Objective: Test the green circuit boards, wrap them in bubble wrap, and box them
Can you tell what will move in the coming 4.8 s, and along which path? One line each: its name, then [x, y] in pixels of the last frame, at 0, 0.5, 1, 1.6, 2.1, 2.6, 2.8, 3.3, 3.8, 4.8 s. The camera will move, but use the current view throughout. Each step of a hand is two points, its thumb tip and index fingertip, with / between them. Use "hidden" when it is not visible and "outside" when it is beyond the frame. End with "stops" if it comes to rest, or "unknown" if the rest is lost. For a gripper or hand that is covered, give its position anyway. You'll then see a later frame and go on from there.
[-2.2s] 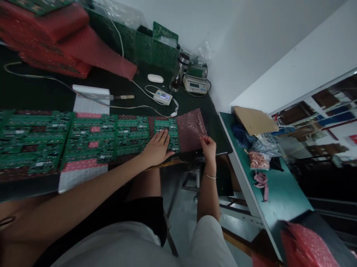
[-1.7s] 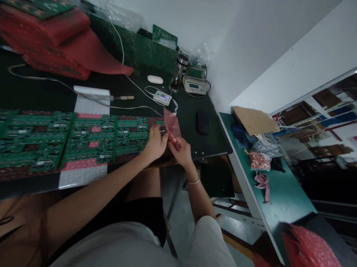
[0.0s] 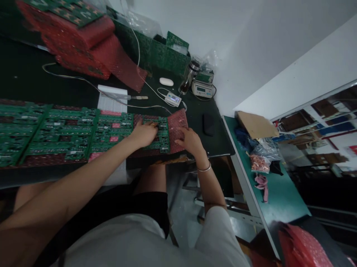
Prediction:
long red bubble wrap strip: [109, 135] [73, 136] [61, 137] outside outside outside outside outside outside outside
left hand: [155, 136]/[157, 135] [141, 121]/[141, 114] [136, 143]/[140, 134] [108, 140]/[109, 126] [95, 153]/[102, 142] [65, 149]/[63, 131] [50, 148]/[51, 129] outside/[14, 138] [22, 161]/[33, 142] outside/[15, 128]
right hand: [174, 140]/[177, 127] [136, 143]/[145, 135] [154, 137]/[157, 124] [108, 129]/[115, 121] [113, 132]/[130, 119] [102, 129]/[101, 121] [66, 125]/[82, 122] [16, 126]/[33, 119] [54, 125]/[76, 118] outside/[16, 112]

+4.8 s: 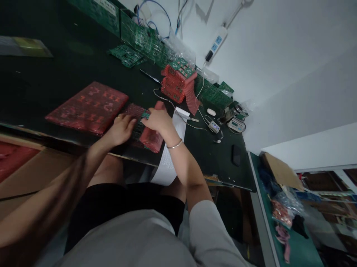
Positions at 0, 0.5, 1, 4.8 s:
long red bubble wrap strip: [114, 115] [121, 119] [147, 126] [120, 128]
left hand: [136, 120]/[137, 120] [142, 142]/[138, 129] [107, 126]/[116, 122] unknown
right hand: [140, 118]/[148, 114] [149, 128]/[160, 123] [171, 127]/[172, 127] [225, 162]/[225, 163]

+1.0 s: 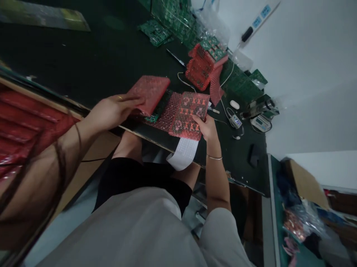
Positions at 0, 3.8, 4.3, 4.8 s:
long red bubble wrap strip: [169, 110] [142, 108] [153, 109] [156, 113]
green circuit board panel: hidden [209, 143] [217, 144] [217, 144]
green circuit board panel: hidden [188, 134] [198, 135] [198, 135]
green circuit board panel: hidden [160, 120] [179, 122] [179, 122]
green circuit board panel: hidden [117, 98] [130, 100] [136, 105]
green circuit board panel: hidden [82, 69] [109, 79] [109, 78]
right hand: [192, 115]/[193, 115] [242, 161]/[240, 161] [248, 162]/[247, 162] [228, 148]/[230, 146]

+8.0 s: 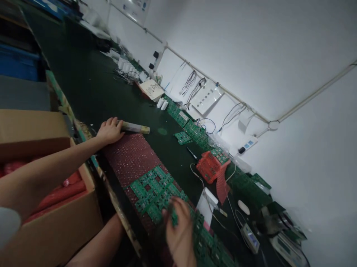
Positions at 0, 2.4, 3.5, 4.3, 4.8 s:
long red bubble wrap strip: [153, 197] [185, 216] stops
thin white test cable: [209, 202] [212, 197] [250, 221] [245, 234] outside
left hand: [124, 130]/[122, 120] outside [256, 230]/[247, 236] outside outside/[214, 254]
right hand: [161, 214]/[160, 195] [221, 212]/[221, 210] [249, 235]/[245, 235] outside outside

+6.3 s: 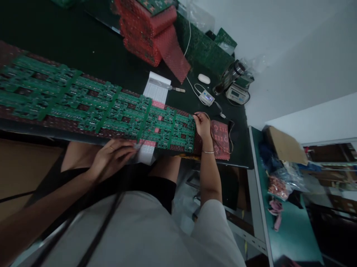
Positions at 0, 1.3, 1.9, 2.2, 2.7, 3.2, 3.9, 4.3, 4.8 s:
thin white test cable: [213, 135] [210, 135] [212, 138] [214, 149] [213, 146] [213, 148] [216, 147] stops
left hand: [131, 150]/[134, 152] [188, 121]/[188, 123] [186, 128]/[189, 126] [186, 128]/[190, 124] [140, 140]/[143, 137] [137, 149]/[139, 151] [180, 147]/[181, 150] [187, 144]/[186, 146] [185, 154]/[187, 148]
right hand: [193, 114]/[194, 116] [191, 114]/[189, 114] [195, 113]/[194, 115] [192, 134]/[190, 135] [190, 135]/[188, 137] [190, 136]/[188, 136] [198, 134]/[196, 135] stops

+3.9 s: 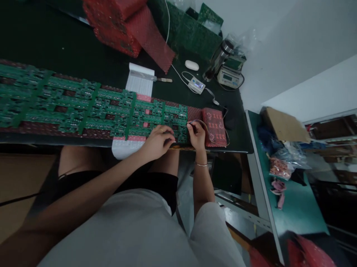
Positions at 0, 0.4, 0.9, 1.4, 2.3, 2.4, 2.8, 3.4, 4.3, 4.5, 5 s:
thin white test cable: [209, 135] [209, 135] [209, 134] [204, 131] [202, 131] [201, 131] [202, 130] [201, 122] [201, 123] [200, 123] [204, 104]
left hand: [171, 139]/[173, 143] [179, 135]/[179, 138] [178, 146]/[181, 140] [147, 146]/[150, 139] [128, 147]/[132, 148] [128, 147]/[131, 149] [128, 140]/[132, 141] [165, 113]/[167, 117] [168, 121]/[171, 119] [170, 125]/[172, 118] [122, 151]/[134, 139]
right hand: [188, 124]/[187, 126] [188, 123]/[187, 125] [186, 122]/[185, 125] [172, 122]/[168, 123] [172, 122]/[172, 124] [172, 122]/[172, 124] [172, 122]/[171, 124] [177, 119]/[177, 120] [179, 118]/[179, 120] [174, 106]/[174, 109] [184, 100]/[184, 103]

